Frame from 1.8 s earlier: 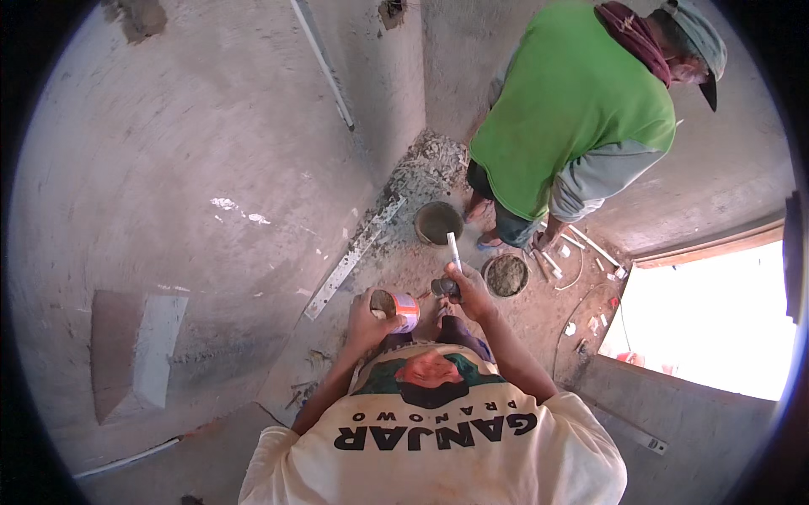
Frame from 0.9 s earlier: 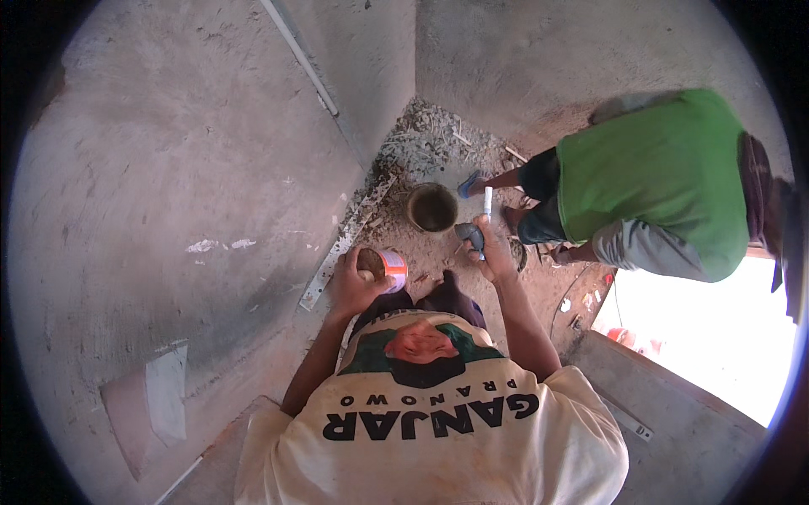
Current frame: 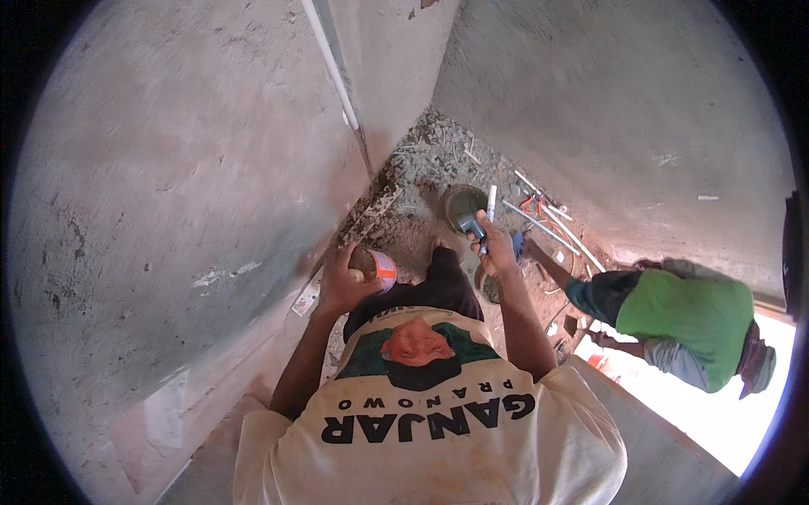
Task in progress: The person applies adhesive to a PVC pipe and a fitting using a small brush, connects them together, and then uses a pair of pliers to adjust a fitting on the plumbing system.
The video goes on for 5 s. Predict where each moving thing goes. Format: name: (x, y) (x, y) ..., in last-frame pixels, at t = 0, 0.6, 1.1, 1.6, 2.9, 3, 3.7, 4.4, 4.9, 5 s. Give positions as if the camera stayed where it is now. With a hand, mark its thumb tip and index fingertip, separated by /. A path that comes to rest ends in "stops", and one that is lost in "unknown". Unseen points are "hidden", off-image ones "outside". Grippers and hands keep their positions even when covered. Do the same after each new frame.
metal PVC glue can with orange label: (372, 269) (379, 252) (382, 224) (386, 194) (378, 215) stops
gray PVC elbow fitting: (471, 226) (419, 193) (398, 199) (409, 197) (370, 214) (363, 218) (365, 219) (366, 220) (366, 217) (370, 213)
short white PVC pipe piece: (490, 208) (424, 177) (402, 188) (414, 185) (386, 189) (388, 190) (395, 194) stops
white glue cap with applicator brush: (355, 275) (372, 259) (377, 231) hidden (379, 215) (379, 215) (377, 216) (381, 221) (383, 220) (387, 216)
left hand: (379, 284)/(352, 243) (388, 263)/(368, 238) (390, 231)/(372, 213) (394, 199)/(377, 183) (376, 214)/(373, 212) (369, 217)/(368, 216) (369, 220)/(367, 220) (371, 217)/(367, 222) (374, 218)/(367, 222) (379, 214)/(371, 216)
right hand: (483, 212)/(477, 220) (420, 182)/(418, 189) (400, 189)/(397, 197) (412, 189)/(411, 194) (388, 193)/(394, 194) (392, 200)/(396, 197) (378, 225)/(377, 214) (381, 218)/(379, 215) (386, 219)/(381, 213) (391, 216)/(386, 210)

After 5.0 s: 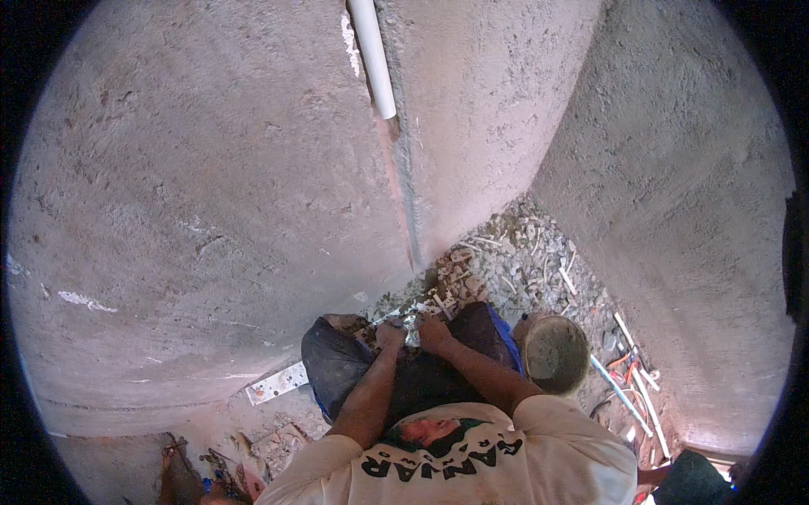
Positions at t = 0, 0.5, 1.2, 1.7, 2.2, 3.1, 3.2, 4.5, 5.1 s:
gray PVC elbow fitting: (393, 322) (387, 200) (381, 144) (388, 136) (371, 118) (356, 106) (356, 105) (342, 103) (345, 101)
white glue cap with applicator brush: (413, 337) (417, 336) (419, 333) (426, 333) (435, 325) (491, 163) (489, 159) (459, 184) (446, 168)
left hand: (405, 327)/(393, 326) (409, 198)/(390, 178) (412, 128)/(382, 121) (419, 118)/(408, 116) (403, 121)/(396, 122) (388, 115)/(385, 118) (388, 114)/(384, 118) (377, 109)/(374, 106) (380, 110)/(376, 105)
right hand: (420, 337)/(417, 327) (412, 337)/(415, 323) (413, 337)/(419, 330) (415, 335)/(423, 327) (425, 330)/(431, 322) (476, 166)/(474, 151) (473, 163)/(472, 148) (432, 192)/(458, 166) (426, 181)/(451, 149)

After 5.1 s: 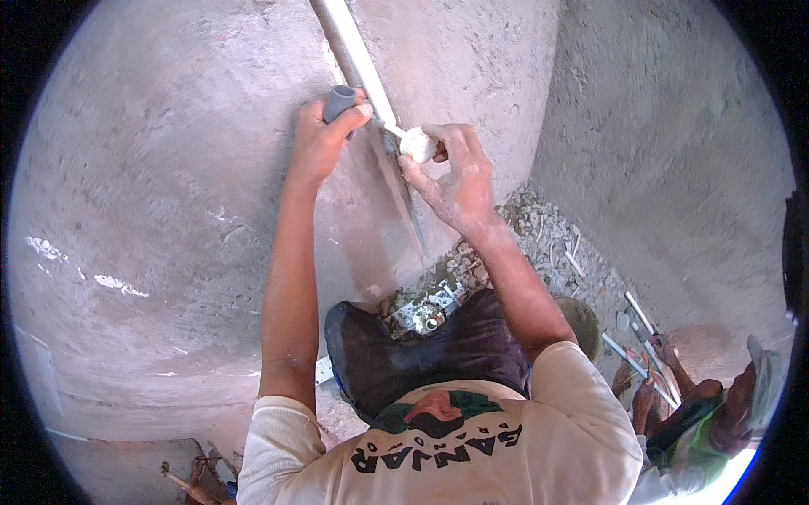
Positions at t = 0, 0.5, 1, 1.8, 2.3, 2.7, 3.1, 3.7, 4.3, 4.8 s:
white glue cap with applicator brush: (416, 144) (453, 151) (440, 309) (429, 320) (478, 204) (454, 106) (454, 116) (452, 116) (429, 137) (428, 118)
left hand: (366, 108)/(365, 105) (365, 109)/(363, 99) (364, 98)/(358, 108) (357, 106)/(364, 97) (351, 106)/(357, 99) (348, 106)/(353, 98) (351, 105)/(353, 97) (356, 107)/(361, 99) stops
right hand: (411, 162)/(429, 134) (445, 166)/(466, 143) (438, 315)/(439, 299) (427, 325)/(428, 315) (482, 210)/(478, 206) (456, 111)/(453, 107) (454, 119)/(452, 112) (454, 118)/(451, 110) (423, 152)/(438, 119) (437, 117)/(428, 112)

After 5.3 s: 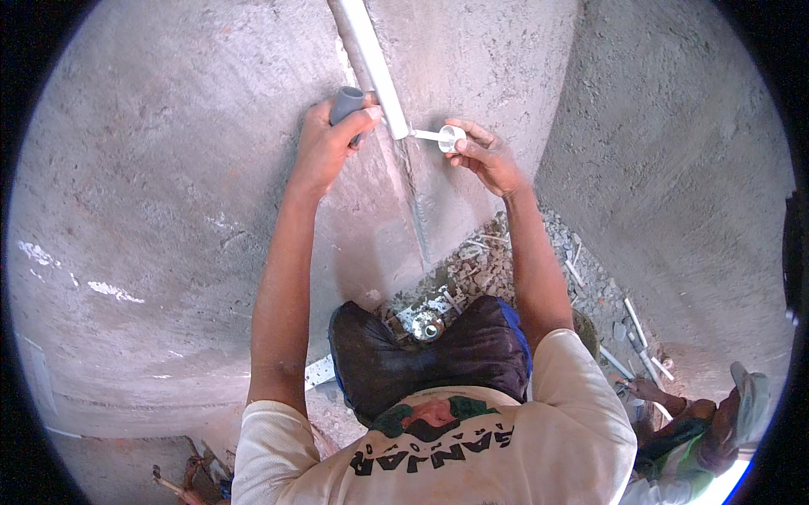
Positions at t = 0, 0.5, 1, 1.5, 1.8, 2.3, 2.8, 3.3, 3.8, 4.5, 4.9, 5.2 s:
gray PVC elbow fitting: (346, 106) (345, 107) (348, 107) (353, 105) (367, 96) hidden hidden hidden (394, 145) (394, 230) (385, 256) (384, 264)
white glue cap with applicator brush: (449, 139) (430, 163) (433, 171) (455, 168) (464, 223) (458, 281) (459, 297) (432, 322) (422, 326) (424, 328) (440, 315) (463, 300)
left hand: (375, 112)/(379, 105) (374, 112)/(377, 105) (376, 112)/(380, 109) (382, 110)/(378, 116) (394, 107)/(377, 116) (402, 109)/(382, 120) (421, 108)/(407, 118) (425, 110)/(408, 120) (426, 154)/(418, 155) (393, 238)/(400, 227) (380, 254)/(388, 252) (377, 256)/(384, 263)
right hand: (457, 142)/(446, 128) (439, 167)/(432, 153) (438, 173)/(436, 162) (457, 172)/(461, 161) (465, 227)/(468, 215) (457, 285)/(462, 271) (455, 300)/(462, 288) (435, 327)/(433, 318) (424, 331)/(424, 328) (425, 331)/(424, 325) (435, 322)/(440, 310) (465, 302)/(467, 292)

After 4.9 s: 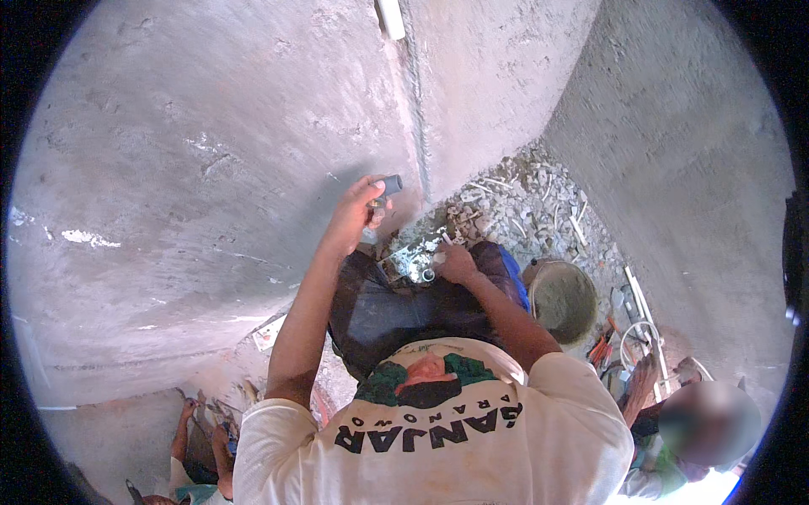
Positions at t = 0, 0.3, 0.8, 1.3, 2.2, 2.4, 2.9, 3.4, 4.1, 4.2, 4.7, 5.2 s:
gray PVC elbow fitting: (387, 187) (385, 196) (399, 197) (400, 199) (404, 199) (406, 197) (408, 200) (408, 204) (385, 215) (382, 218) (380, 220) (388, 222)
white glue cap with applicator brush: (439, 258) (467, 243) (464, 193) (453, 202) (456, 206) (460, 199) (461, 209) (461, 215) (432, 266) (428, 267) (450, 210) (423, 220)
left hand: (382, 184)/(391, 183) (378, 187)/(385, 195) (393, 189)/(399, 197) (392, 189)/(400, 196) (399, 192)/(408, 190) (400, 193)/(408, 190) (404, 197)/(413, 193) (403, 201)/(412, 198) (375, 207)/(389, 207) (372, 209)/(386, 210) (370, 210)/(381, 216) (382, 211)/(388, 218)
right hand: (434, 264)/(439, 252) (468, 245)/(470, 234) (464, 203)/(467, 182) (452, 215)/(457, 190) (455, 215)/(459, 201) (459, 207)/(463, 195) (464, 209)/(461, 204) (461, 225)/(464, 210) (433, 273)/(433, 256) (430, 273)/(429, 257) (447, 223)/(453, 202) (429, 236)/(425, 210)

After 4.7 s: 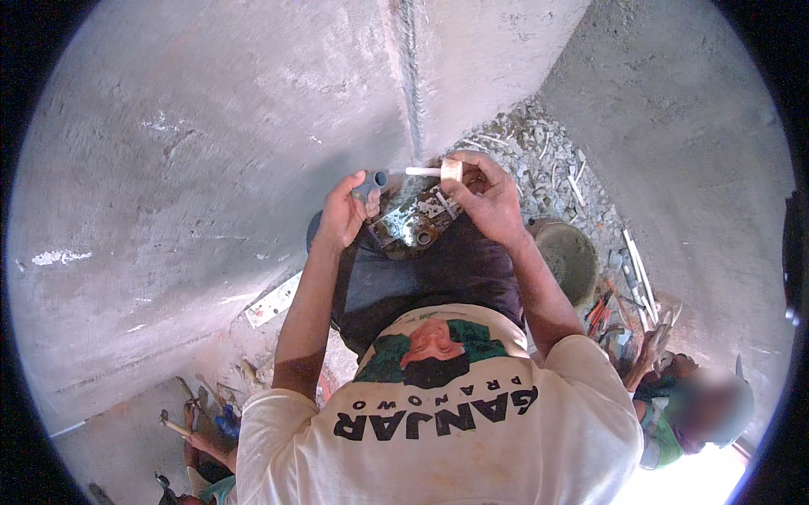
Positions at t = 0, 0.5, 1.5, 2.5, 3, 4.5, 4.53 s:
gray PVC elbow fitting: (370, 184) (379, 186) (382, 176) (381, 178) (387, 180) (396, 126) (400, 120)
white glue cap with applicator brush: (449, 172) (420, 185) (443, 191) (448, 178) (447, 179) (425, 240) (425, 240)
left hand: (359, 174)/(371, 180) (372, 175)/(379, 182) (372, 169)/(382, 166) (370, 170)/(381, 172) (374, 172)/(381, 173) (390, 132)/(399, 124) (394, 127)/(404, 119)
right hand: (447, 186)/(452, 163) (427, 202)/(422, 174) (441, 199)/(448, 185) (452, 197)/(454, 170) (452, 199)/(451, 171) (404, 163)/(402, 158) (404, 155)/(401, 152)

